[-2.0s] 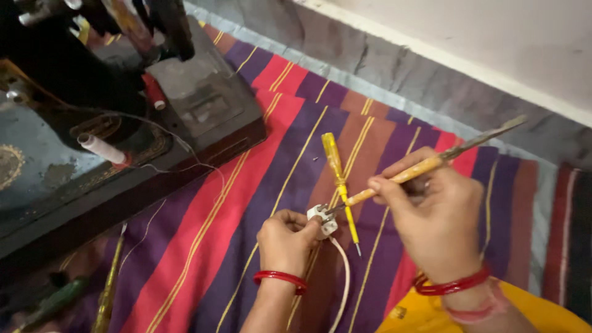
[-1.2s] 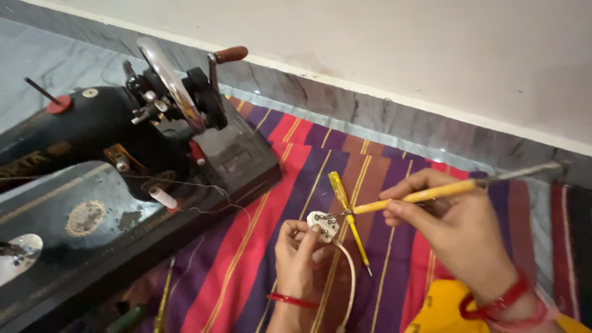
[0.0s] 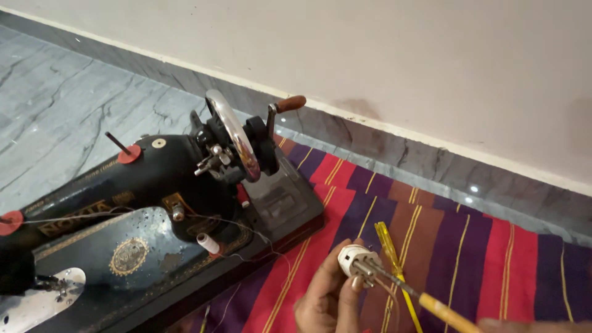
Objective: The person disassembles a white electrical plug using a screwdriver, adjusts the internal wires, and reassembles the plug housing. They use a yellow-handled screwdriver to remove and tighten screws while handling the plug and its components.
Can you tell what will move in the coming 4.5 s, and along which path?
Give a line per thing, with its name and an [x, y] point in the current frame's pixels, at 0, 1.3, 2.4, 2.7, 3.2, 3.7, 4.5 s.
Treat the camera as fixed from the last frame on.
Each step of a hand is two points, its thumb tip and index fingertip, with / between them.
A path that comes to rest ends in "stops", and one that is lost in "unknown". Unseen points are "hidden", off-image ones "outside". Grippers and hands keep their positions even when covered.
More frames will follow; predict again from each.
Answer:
white electrical plug with cord: [357, 263] [346, 267] [344, 281] [347, 277] [367, 268] [370, 259] [352, 247]
long wooden-handled screwdriver: [458, 321] [581, 288] [444, 237] stops
small metal screw: [370, 240] [370, 240] [369, 238] [374, 243] [386, 254] [382, 252] [376, 248]
left hand: [357, 275]/[345, 244] [335, 270]/[342, 259] [338, 281]/[340, 275] [341, 279]/[341, 269] [357, 270]/[353, 249] [357, 260]/[348, 235] [358, 261]/[332, 228]
right hand: [475, 316]/[468, 306] [541, 255]/[523, 247] [373, 239]/[370, 232] [364, 237]/[363, 234] [385, 250]/[380, 241] [387, 246]/[377, 237] [375, 251]/[374, 239]

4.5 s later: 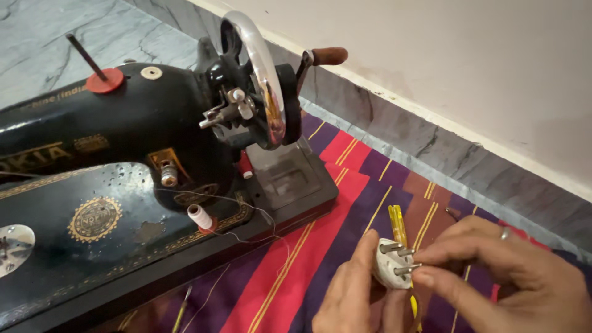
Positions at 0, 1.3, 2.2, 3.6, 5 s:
white electrical plug with cord: [393, 264] [384, 259] [370, 271] [379, 263] [374, 257]
left hand: [398, 282]/[370, 235] [390, 279]/[356, 234] [385, 294]/[351, 242] [388, 285]/[359, 237] [387, 281]/[352, 231]
right hand: [425, 275]/[427, 259] [429, 266]/[430, 249] [400, 254]/[400, 247] [393, 267]/[392, 261] [455, 236]/[428, 231]

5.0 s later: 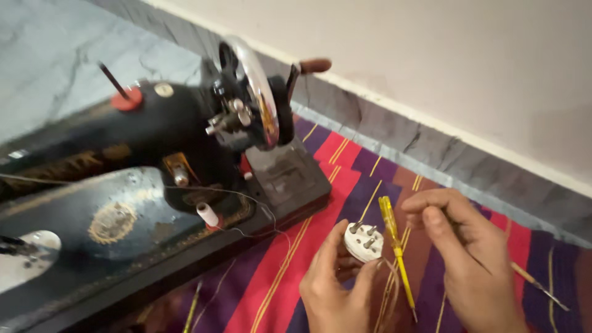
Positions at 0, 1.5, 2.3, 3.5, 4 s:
white electrical plug with cord: [364, 241] [380, 269] [371, 257] [404, 267] [412, 274]
long wooden-handled screwdriver: [516, 268] [499, 252] [487, 211] [575, 230] [585, 246]
left hand: [376, 261]/[344, 220] [375, 285]/[370, 265] [363, 274]/[361, 256] [397, 286]/[393, 267] [404, 293]/[401, 273]
right hand: [427, 216]/[407, 214] [504, 270]/[517, 255] [488, 247]/[473, 240] [556, 292]/[545, 242] [565, 257]/[556, 239]

